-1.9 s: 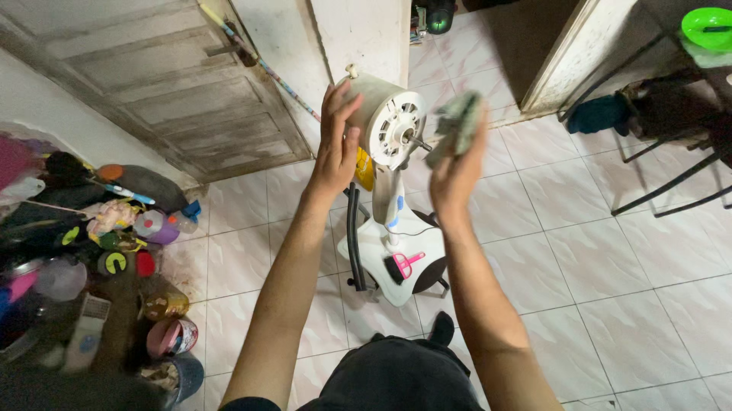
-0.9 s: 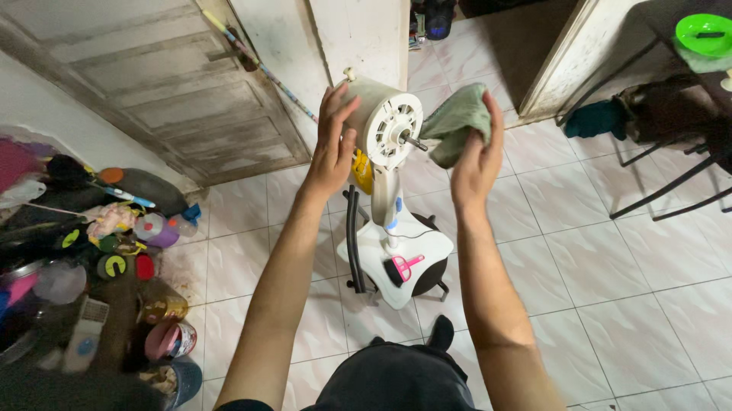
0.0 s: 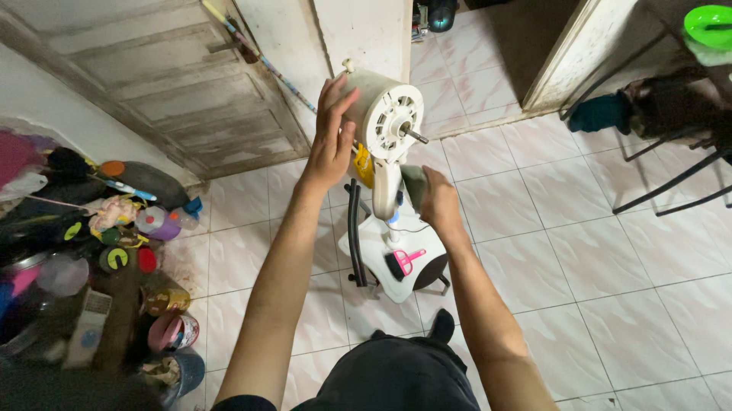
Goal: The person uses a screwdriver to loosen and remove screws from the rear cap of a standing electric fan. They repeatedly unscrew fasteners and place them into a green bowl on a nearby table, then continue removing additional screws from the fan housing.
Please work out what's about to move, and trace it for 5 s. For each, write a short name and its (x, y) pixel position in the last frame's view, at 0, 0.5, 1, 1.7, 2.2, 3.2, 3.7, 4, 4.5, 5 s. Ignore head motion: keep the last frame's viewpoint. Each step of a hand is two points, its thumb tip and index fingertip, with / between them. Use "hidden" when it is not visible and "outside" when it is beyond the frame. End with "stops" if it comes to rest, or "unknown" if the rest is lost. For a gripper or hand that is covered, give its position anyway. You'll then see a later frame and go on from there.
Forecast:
grey-green cleaning cloth: (414, 185) (406, 158) (436, 146) (416, 140) (431, 233) (382, 261) stops
left hand: (352, 121)/(356, 91) (351, 121)/(354, 91) (352, 123)/(356, 93) (379, 186)/(358, 152) (373, 219)/(363, 193) (419, 295)/(415, 285) (533, 211)/(524, 195) (621, 158)/(612, 125) (696, 54)/(687, 29) (703, 1)/outside
right hand: (428, 179)/(423, 161) (412, 144)/(416, 123) (437, 145)/(450, 130) (400, 176)/(404, 153) (440, 225)/(443, 222) (438, 252)/(432, 251) (599, 213)/(627, 184) (708, 165)/outside outside outside

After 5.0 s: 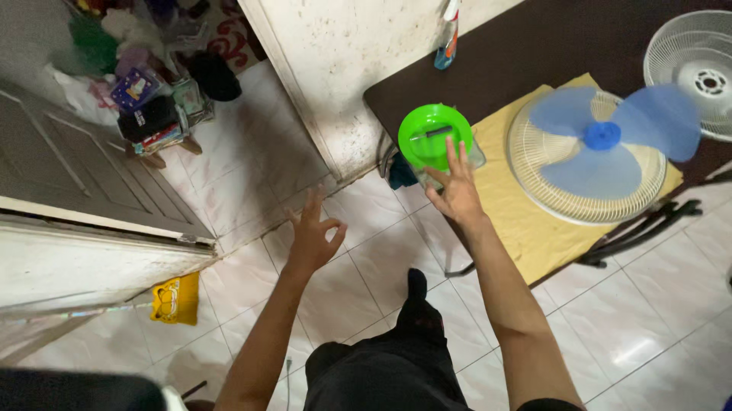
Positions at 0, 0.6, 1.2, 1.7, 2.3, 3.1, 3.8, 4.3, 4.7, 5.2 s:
black-handled screwdriver: (435, 132) (415, 152) (324, 217) outside outside outside outside outside outside outside
left hand: (348, 227)/(340, 222) (353, 223)/(351, 211) (286, 296)/(271, 274) outside outside outside outside outside outside outside
right hand: (431, 186)/(431, 174) (424, 153)/(418, 141) (328, 228)/(318, 223) outside outside outside outside outside outside outside

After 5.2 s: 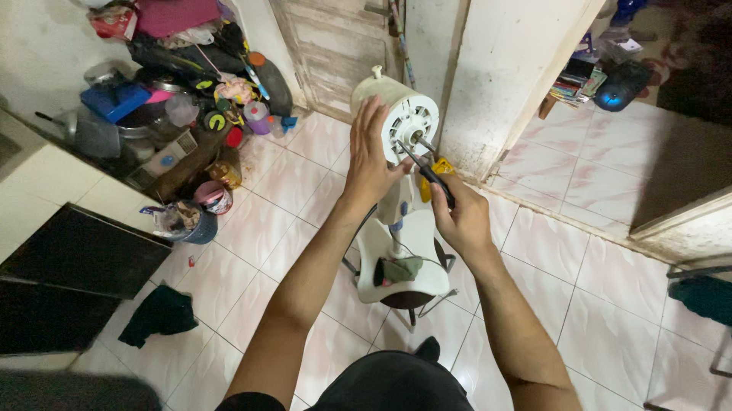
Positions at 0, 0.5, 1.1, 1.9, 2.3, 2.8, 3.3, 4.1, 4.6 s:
black-handled screwdriver: (427, 171) (420, 170) (434, 163) (427, 162) (429, 162) (427, 157) (426, 158) (417, 157) (429, 156)
left hand: (412, 160)/(383, 106) (413, 157)/(381, 104) (401, 146)/(395, 105) (412, 175)/(407, 99) (413, 168)/(406, 99) (412, 166)/(402, 99) (410, 166)/(393, 99) stops
right hand: (433, 186)/(436, 178) (425, 188)/(435, 184) (444, 178)/(457, 175) (428, 169)/(444, 192) (429, 171)/(444, 183) (443, 178)/(447, 165) (430, 167)/(439, 166) (437, 179)/(423, 163) (445, 161)/(452, 160)

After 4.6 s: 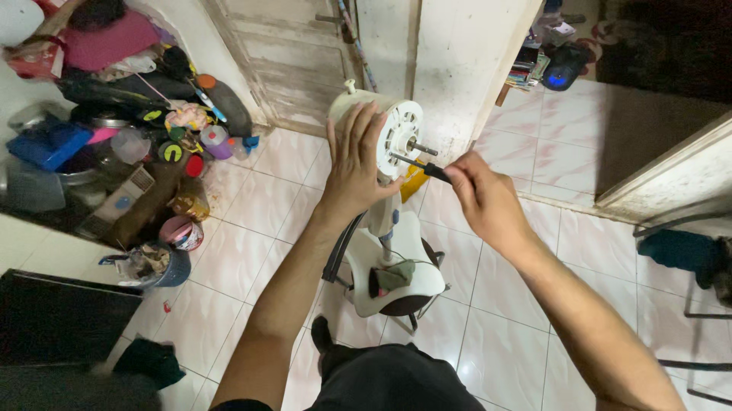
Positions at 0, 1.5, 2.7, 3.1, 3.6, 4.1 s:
left hand: (402, 179)/(380, 115) (389, 176)/(336, 133) (394, 176)/(328, 136) (393, 175)/(327, 134) (400, 179)/(368, 128) (402, 182)/(376, 129)
right hand: (447, 172)/(452, 170) (431, 190)/(427, 171) (435, 186)/(433, 166) (441, 179)/(432, 165) (434, 185)/(445, 179) (461, 156)/(452, 136)

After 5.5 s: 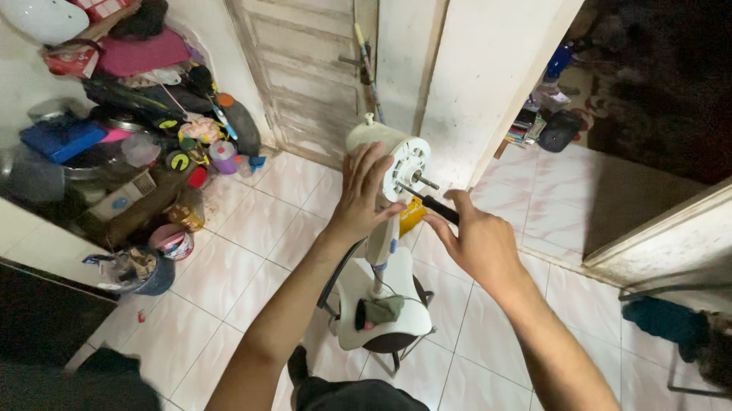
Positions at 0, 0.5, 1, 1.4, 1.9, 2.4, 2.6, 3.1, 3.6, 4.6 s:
left hand: (406, 207)/(389, 158) (408, 207)/(388, 160) (407, 210)/(388, 162) (409, 210)/(390, 162) (410, 212)/(391, 165) (411, 212)/(392, 166) (410, 212)/(392, 164) (409, 213)/(391, 166) (407, 211)/(396, 176) (398, 198)/(393, 182)
right hand: (433, 216)/(449, 206) (433, 228)/(430, 211) (450, 224)/(440, 210) (448, 206)/(460, 211) (443, 218)/(459, 221) (440, 227)/(449, 210) (456, 210)/(462, 211) (448, 219)/(455, 222) (444, 219)/(462, 228) (435, 229)/(449, 215)

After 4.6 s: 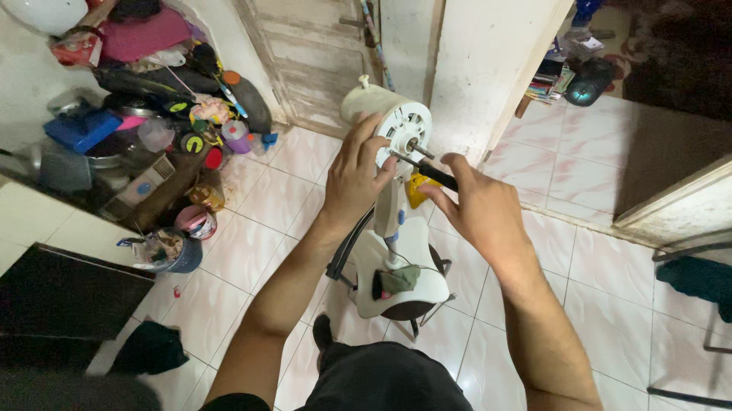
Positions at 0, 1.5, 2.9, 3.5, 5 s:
black-handled screwdriver: (426, 169) (426, 167) (466, 211) (477, 225) outside
small metal screw: (389, 152) (399, 153) hidden hidden (621, 328)
left hand: (392, 158)/(385, 141) (395, 161)/(396, 147) (392, 161)/(394, 146) (394, 162)/(401, 143) (619, 325)/(622, 323)
right hand: (430, 188)/(445, 173) (441, 184)/(440, 169) (469, 221)/(473, 218) (477, 238)/(480, 235) outside

